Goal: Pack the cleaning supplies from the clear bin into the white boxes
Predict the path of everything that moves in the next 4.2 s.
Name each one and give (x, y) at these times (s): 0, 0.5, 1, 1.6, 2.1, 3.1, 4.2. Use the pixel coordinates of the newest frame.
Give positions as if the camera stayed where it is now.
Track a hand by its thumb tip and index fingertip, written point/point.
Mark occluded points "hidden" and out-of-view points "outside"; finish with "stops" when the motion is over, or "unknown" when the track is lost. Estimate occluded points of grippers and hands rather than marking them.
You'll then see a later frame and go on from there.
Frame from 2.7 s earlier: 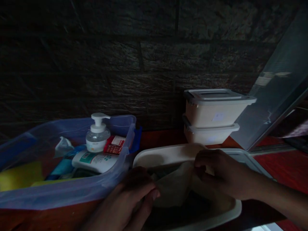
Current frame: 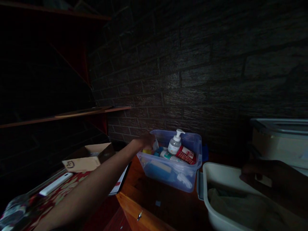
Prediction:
yellow and green sponge: (147, 151) (154, 141) (161, 131) (240, 143) (255, 137) (250, 140) (245, 141)
left hand: (157, 146)/(156, 143) (155, 154)/(154, 151) (161, 132)/(163, 126) (243, 146)/(239, 136) (243, 137)/(240, 133) (243, 151)/(236, 132) (239, 149)/(238, 133)

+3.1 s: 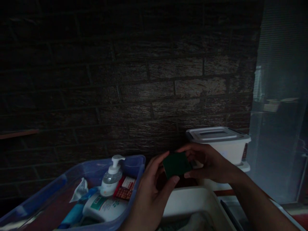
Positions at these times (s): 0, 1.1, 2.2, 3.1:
yellow and green sponge: (177, 165) (173, 167) (175, 167) (180, 175)
left hand: (175, 177)/(169, 154) (172, 175)/(169, 156) (170, 176)/(169, 155) (175, 178)/(171, 185)
right hand: (188, 182)/(178, 154) (187, 151)/(191, 159) (188, 183)/(175, 156) (188, 180)/(180, 168)

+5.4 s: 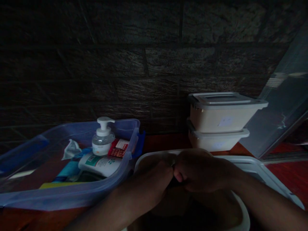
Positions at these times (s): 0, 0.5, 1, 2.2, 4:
yellow and green sponge: (173, 176) (174, 175) (175, 175) (175, 176) (172, 185)
left hand: (161, 183)/(170, 182) (157, 180)/(167, 182) (154, 184)/(168, 187) unknown
right hand: (190, 184)/(184, 185) (188, 181)/(182, 185) (188, 186)/(181, 187) (189, 191)/(180, 189) (188, 126)/(187, 127)

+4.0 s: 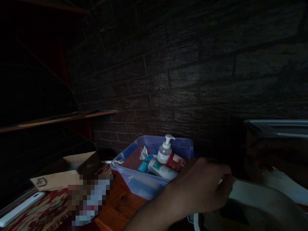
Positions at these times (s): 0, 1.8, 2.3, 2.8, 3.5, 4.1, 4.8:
small blue detergent bottle: (145, 165) hidden (142, 161) (139, 134) (238, 142) (258, 136) (231, 138)

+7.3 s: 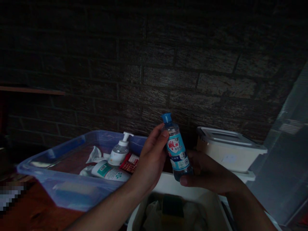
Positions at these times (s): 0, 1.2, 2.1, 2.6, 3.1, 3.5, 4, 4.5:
small blue detergent bottle: (177, 149) (176, 158) (175, 158) (172, 155) (172, 157) (173, 151) (171, 156) (173, 157)
left hand: (168, 130)/(170, 125) (169, 132)/(172, 132) (168, 129)/(169, 129) (160, 126)/(164, 126) (166, 129)/(164, 128) (172, 132)/(166, 128) (171, 134)/(165, 129) (172, 135)/(164, 129)
right hand: (181, 183)/(173, 168) (188, 193)/(172, 174) (184, 195)/(169, 165) (180, 192)/(172, 164) (188, 187)/(174, 171) (186, 182)/(179, 160) (189, 185)/(176, 169) (185, 192)/(174, 169)

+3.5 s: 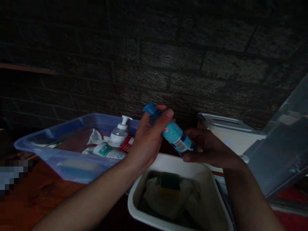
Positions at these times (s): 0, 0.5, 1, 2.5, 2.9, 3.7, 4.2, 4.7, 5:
small blue detergent bottle: (172, 132) (171, 136) (172, 138) (169, 138) (167, 139) (173, 134) (174, 125) (184, 127) (194, 142)
left hand: (172, 111)/(166, 108) (171, 113)/(165, 109) (172, 115)/(164, 110) (169, 112)/(161, 111) (167, 113)/(159, 110) (181, 126)/(172, 118) (185, 125)/(180, 118) (197, 141)/(197, 126) (200, 158)/(197, 144)
right hand: (184, 161)/(178, 142) (187, 163)/(175, 150) (183, 169)/(173, 150) (180, 175)/(174, 149) (183, 170)/(170, 151) (174, 162)/(168, 136) (176, 149)/(172, 126) (198, 146)/(191, 138) (212, 129)/(204, 122)

